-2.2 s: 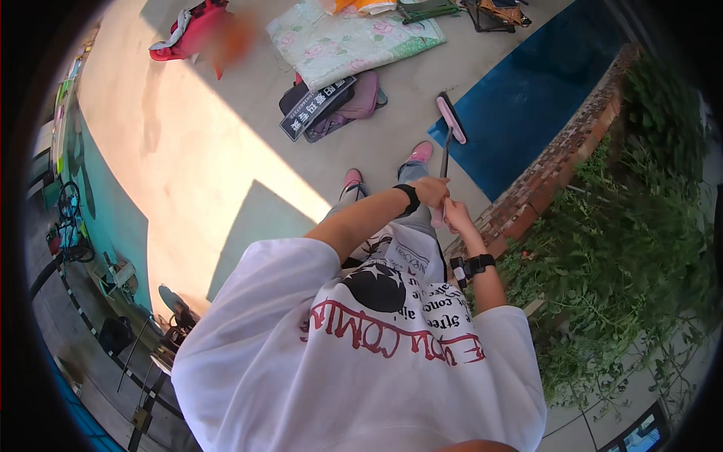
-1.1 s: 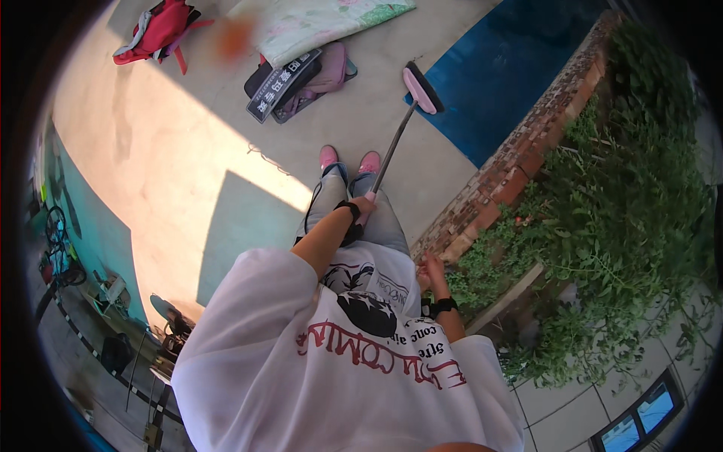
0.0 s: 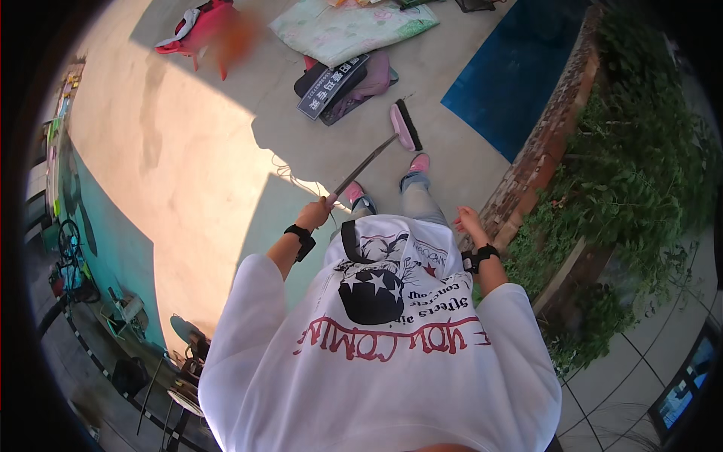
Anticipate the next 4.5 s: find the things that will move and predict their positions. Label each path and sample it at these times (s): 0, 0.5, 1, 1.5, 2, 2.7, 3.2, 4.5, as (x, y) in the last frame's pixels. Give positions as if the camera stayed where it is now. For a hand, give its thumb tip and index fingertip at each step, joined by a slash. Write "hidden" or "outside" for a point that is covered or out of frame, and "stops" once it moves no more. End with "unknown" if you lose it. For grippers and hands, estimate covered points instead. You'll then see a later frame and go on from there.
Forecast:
pink broom with metal handle: (368, 160) (372, 177) (426, 176) (319, 196) (230, 229) (271, 248) (237, 211) (263, 187)
left hand: (331, 201)/(324, 199) (331, 214)/(324, 209) (393, 187)/(386, 188) (282, 230)/(279, 226) (211, 260)/(207, 256) (287, 292)/(285, 290) (261, 211)/(263, 213) (215, 291)/(220, 290)
right hand: (458, 205)/(455, 207) (456, 212)/(452, 210) (466, 211)/(463, 209) (449, 232)/(447, 233) (407, 215)/(407, 213) (380, 180)/(380, 180) (301, 173)/(312, 180) (262, 173)/(264, 175)

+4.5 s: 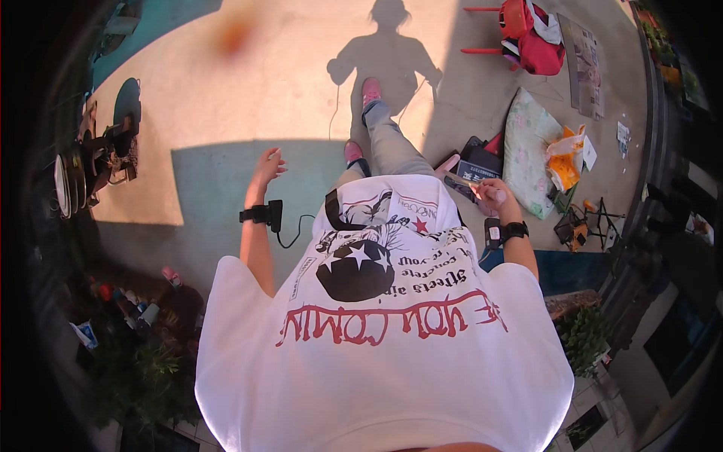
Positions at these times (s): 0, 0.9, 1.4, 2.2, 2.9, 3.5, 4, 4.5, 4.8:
pink broom with metal handle: (465, 184) (482, 85) (480, 59) (362, 21) outside outside outside outside outside
left hand: (281, 148)/(280, 148) (315, 115)/(316, 112) (307, 102)/(304, 98) (367, 40)/(374, 42) (528, 0)/(527, 2) outside outside (551, 3)/(549, 3) outside
right hand: (482, 184)/(480, 186) (510, 74)/(502, 75) (480, 92)/(473, 96) outside/(391, 1) outside outside outside outside outside

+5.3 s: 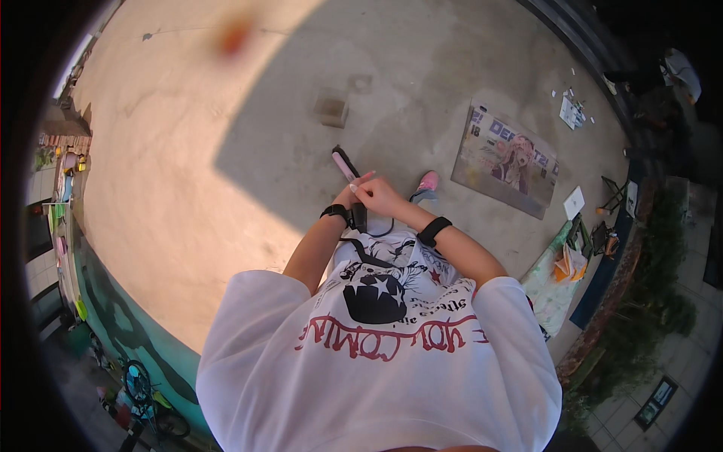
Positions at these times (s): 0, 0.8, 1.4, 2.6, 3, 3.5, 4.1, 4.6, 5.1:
pink broom with metal handle: (355, 179) (413, 129) (480, 43) (571, 79) (610, 82) (559, 59) (617, 91) (647, 93) (639, 70)
left hand: (373, 180)/(375, 173) (437, 148)/(444, 126) (472, 65)/(482, 57) (564, 80)/(566, 84) (597, 78)/(599, 83) (561, 66)/(561, 73) (603, 97)/(599, 98) (635, 94)/(630, 96) (636, 79)/(631, 77)
right hand: (354, 185)/(363, 195) (436, 129)/(443, 146) (454, 61)/(458, 70) (574, 60)/(571, 65) (595, 57)/(592, 62) (575, 47)/(573, 51) (638, 93)/(634, 94) (658, 93)/(658, 95) (648, 81)/(649, 81)

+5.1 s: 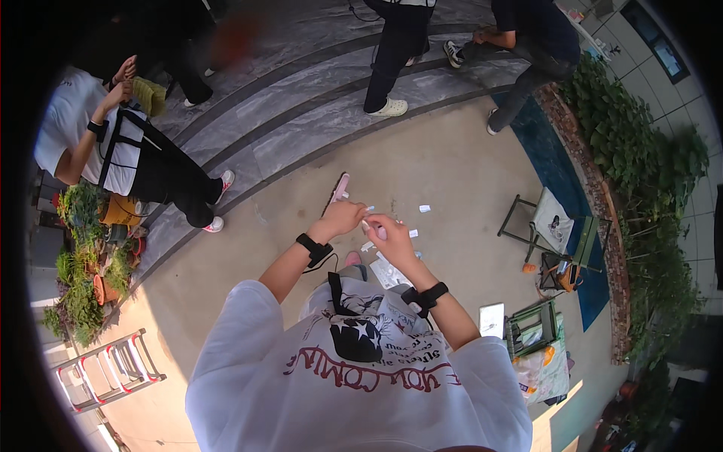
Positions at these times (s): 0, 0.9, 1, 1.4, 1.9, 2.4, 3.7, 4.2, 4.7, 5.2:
pink broom with metal handle: (348, 203) (380, 261) (385, 267) (398, 282) (377, 275) (378, 208) (426, 246) (422, 265) (389, 261) (288, 311)
white paper bag with blue handles: (390, 271) (390, 271) (390, 271) (390, 271) (390, 271) hidden (407, 243) (420, 260) (413, 271) (413, 271)
left hand: (366, 211)/(363, 209) (362, 286)/(362, 280) (377, 289)/(378, 279) (421, 304)/(426, 285) (400, 283)/(395, 272) (403, 226)/(399, 213) (397, 275)/(408, 263) (414, 288)/(428, 288) (395, 287)/(399, 284) (326, 306)/(323, 304)
right hand: (366, 230)/(367, 220) (412, 280)/(410, 274) (419, 285)/(417, 278) (426, 298)/(425, 286) (387, 292)/(391, 295) (394, 225)/(394, 233) (441, 280)/(438, 279) (432, 304)/(435, 308) (399, 289)/(406, 294) (334, 296)/(334, 296)

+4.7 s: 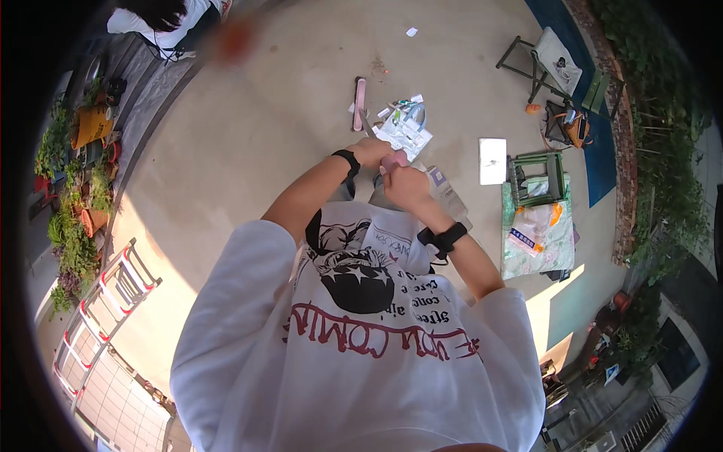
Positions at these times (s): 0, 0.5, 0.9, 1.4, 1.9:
pink broom with metal handle: (371, 131) (257, 213) (281, 178) (419, 119) (351, 133)
white paper bag with blue handles: (403, 132) (403, 132) (403, 132) (403, 132) (376, 135)
left hand: (382, 162)/(387, 157) (300, 195)/(297, 194) (323, 167)/(319, 164) (418, 148)/(421, 143) (366, 152)/(365, 150)
right hand: (387, 168)/(396, 173) (305, 186)/(307, 184) (326, 165)/(334, 166) (396, 162)/(403, 152) (366, 163)/(362, 152)

